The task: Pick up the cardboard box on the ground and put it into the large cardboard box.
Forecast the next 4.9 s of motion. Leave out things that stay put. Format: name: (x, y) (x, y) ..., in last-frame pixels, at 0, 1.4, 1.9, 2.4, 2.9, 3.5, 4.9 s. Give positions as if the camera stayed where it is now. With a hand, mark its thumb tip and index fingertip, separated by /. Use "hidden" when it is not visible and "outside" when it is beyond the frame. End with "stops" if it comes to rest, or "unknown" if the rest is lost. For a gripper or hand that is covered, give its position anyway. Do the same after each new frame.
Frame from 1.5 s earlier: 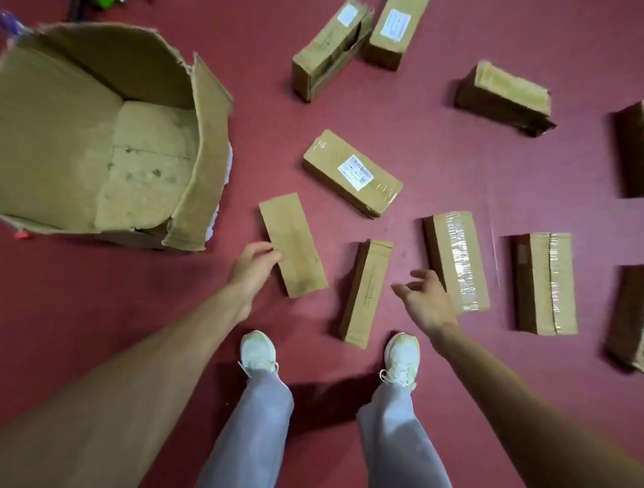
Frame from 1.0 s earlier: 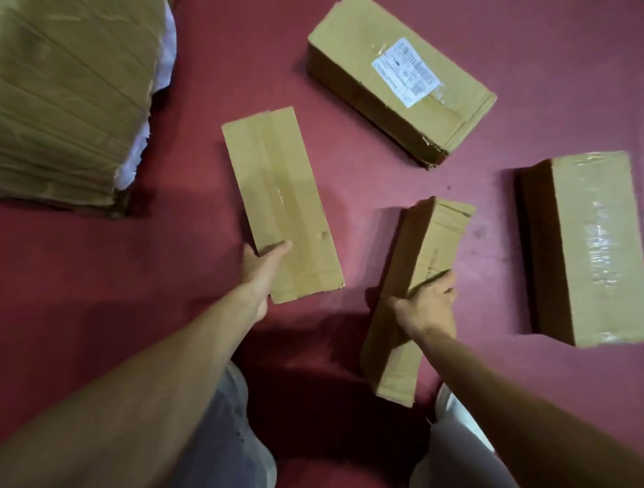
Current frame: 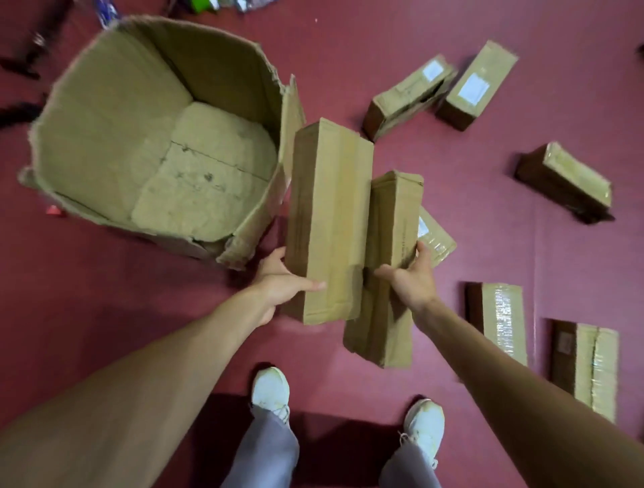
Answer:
plain brown cardboard box: (330, 221) (194, 150) (165, 175) stops
narrow cardboard box with printed text: (387, 270) (245, 156) (229, 172) stops
cardboard box with central shipping label: (435, 236) (435, 236) (435, 236) (435, 236) (435, 236) (436, 200) (446, 174)
cardboard box with clear tape: (498, 320) (498, 320) (498, 320) (498, 320) (498, 320) (498, 320) (435, 234)
left hand: (327, 290)/(297, 253) (104, 90)/(67, 74) (164, 41)/(168, 47) (444, 142)/(431, 138) (406, 225)/(393, 227) (441, 204)/(431, 198) (433, 185)/(429, 160)
right hand: (373, 271)/(400, 243) (187, 92)/(218, 107) (257, 73)/(253, 74) (507, 208)/(497, 203) (449, 259)/(461, 258) (440, 227)/(454, 221) (461, 209)/(461, 212)

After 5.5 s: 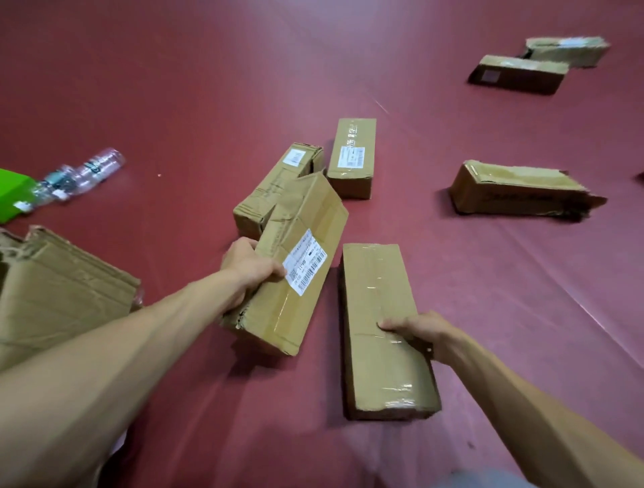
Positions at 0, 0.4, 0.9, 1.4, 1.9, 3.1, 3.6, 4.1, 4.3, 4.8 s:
cardboard box with central shipping label: (292, 264) (250, 268) (276, 288) (4, 158) outside hidden hidden hidden hidden hidden
cardboard box with clear tape: (385, 330) (359, 321) (356, 267) (122, 118) outside hidden hidden hidden hidden hidden
torn cardboard box with small barcode label: (274, 189) (274, 189) (274, 189) (274, 189) (274, 189) (274, 189) (285, 194) (290, 186) (276, 200) (204, 165)
cardboard box with shipping label near one end: (352, 157) (352, 157) (352, 157) (352, 157) (352, 157) (352, 157) (351, 153) (349, 173) (339, 184) (270, 134)
left hand: (287, 273)/(274, 254) (259, 278)/(242, 265) (286, 277)/(273, 270) (0, 161)/outside outside (179, 105)/(177, 113) (301, 172)/(271, 169) (302, 175)/(285, 168) (288, 181)/(266, 177) (214, 129)/(184, 140)
right hand: (380, 329)/(394, 328) (367, 324)/(377, 332) (377, 272)/(380, 273) (153, 111)/(178, 143) outside (261, 95)/(285, 101) (351, 155)/(368, 163) (342, 179)/(353, 189) (334, 199)/(337, 199) (269, 137)/(301, 146)

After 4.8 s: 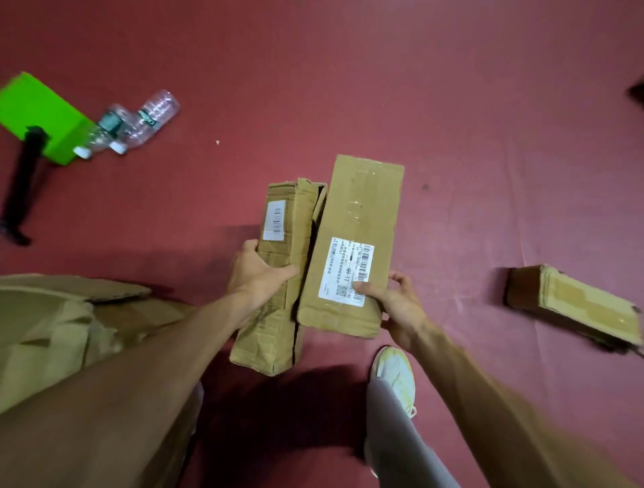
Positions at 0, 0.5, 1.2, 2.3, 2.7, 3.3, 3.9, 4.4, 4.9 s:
torn cardboard box with small barcode label: (280, 274) outside outside hidden hidden hidden hidden hidden hidden
cardboard box with shipping label near one end: (352, 246) (199, 323) (47, 454) stops
left hand: (299, 266)/(264, 242) outside outside unknown
right hand: (352, 287)/(379, 274) (85, 460)/(96, 447) outside unknown

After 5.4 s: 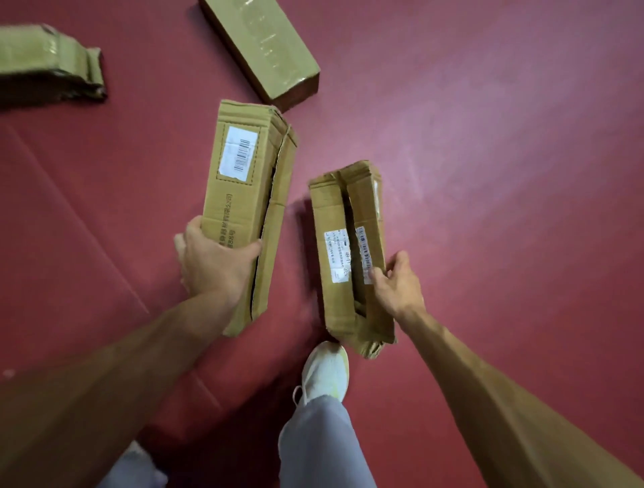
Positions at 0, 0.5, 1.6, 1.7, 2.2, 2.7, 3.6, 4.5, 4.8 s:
cardboard box with taped split seam: (247, 213) outside hidden hidden hidden hidden hidden hidden hidden
worn cardboard box with split label: (351, 257) outside hidden hidden hidden hidden hidden hidden hidden
right hand: (373, 268)/(384, 271) outside/(91, 245) unknown

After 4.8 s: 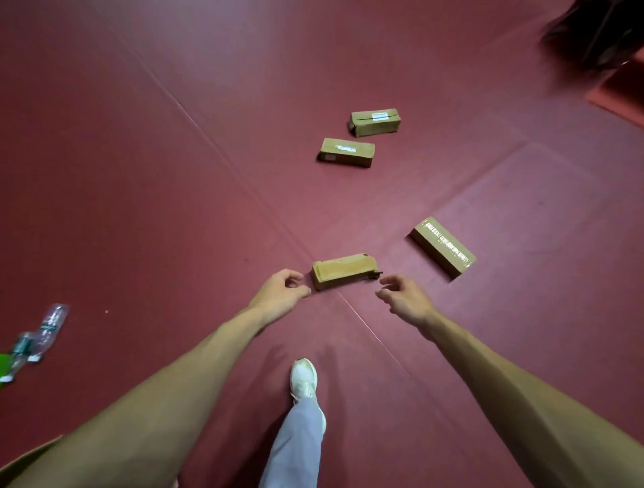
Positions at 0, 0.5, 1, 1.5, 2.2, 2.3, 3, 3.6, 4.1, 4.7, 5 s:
cardboard box with torn end flap: (344, 272) (344, 272) (344, 272) (351, 266) (382, 224) (387, 224) (389, 221) (376, 168) (330, 172) outside outside
cardboard box with clear tape: (443, 247) (443, 247) (443, 247) (443, 247) (443, 247) (443, 247) (437, 231) (420, 173) (417, 172) (363, 404) outside
left hand: (309, 292)/(305, 281) (336, 225)/(334, 223) (349, 254)/(346, 255) (347, 261)/(336, 258) (392, 216)/(373, 214) (397, 217)/(379, 216) (400, 220)/(381, 215) (382, 168)/(357, 160) (344, 170)/(302, 170) outside outside
right hand: (378, 291)/(379, 283) (386, 232)/(388, 237) (372, 263)/(372, 262) (356, 260)/(355, 260) (407, 218)/(408, 219) (422, 226)/(425, 225) (437, 228)/(447, 226) (423, 164)/(436, 170) (416, 167)/(437, 162) (343, 373)/(366, 325) outside

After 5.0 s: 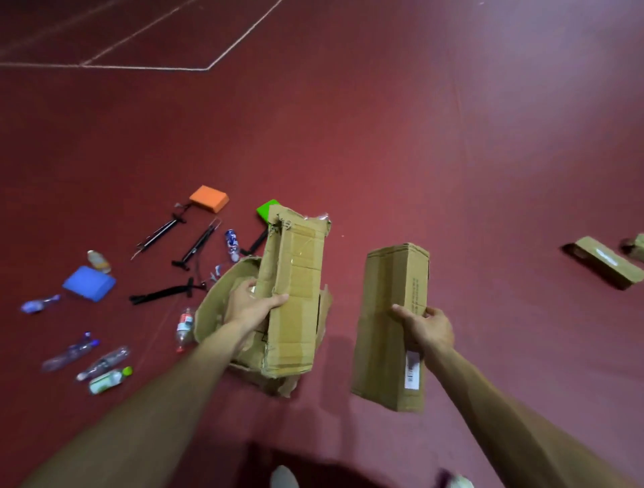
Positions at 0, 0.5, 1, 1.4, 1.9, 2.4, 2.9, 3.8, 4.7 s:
cardboard box with torn end flap: (292, 292) (196, 286) (229, 280) (242, 298) (244, 281) hidden hidden hidden hidden
cardboard box with clear tape: (392, 326) (277, 294) (277, 289) (266, 308) (264, 298) hidden hidden hidden hidden
left hand: (288, 294)/(261, 282) (197, 289)/(178, 279) (231, 283)/(213, 280) (242, 304)/(235, 300) (263, 279)/(264, 278) (438, 228)/(438, 230) (566, 180)/(562, 184) outside outside
right hand: (393, 304)/(411, 310) (282, 280)/(308, 289) (273, 293)/(298, 294) (277, 311)/(288, 313) (292, 295)/(300, 295) (470, 269)/(470, 269) (611, 225)/(611, 229) outside outside

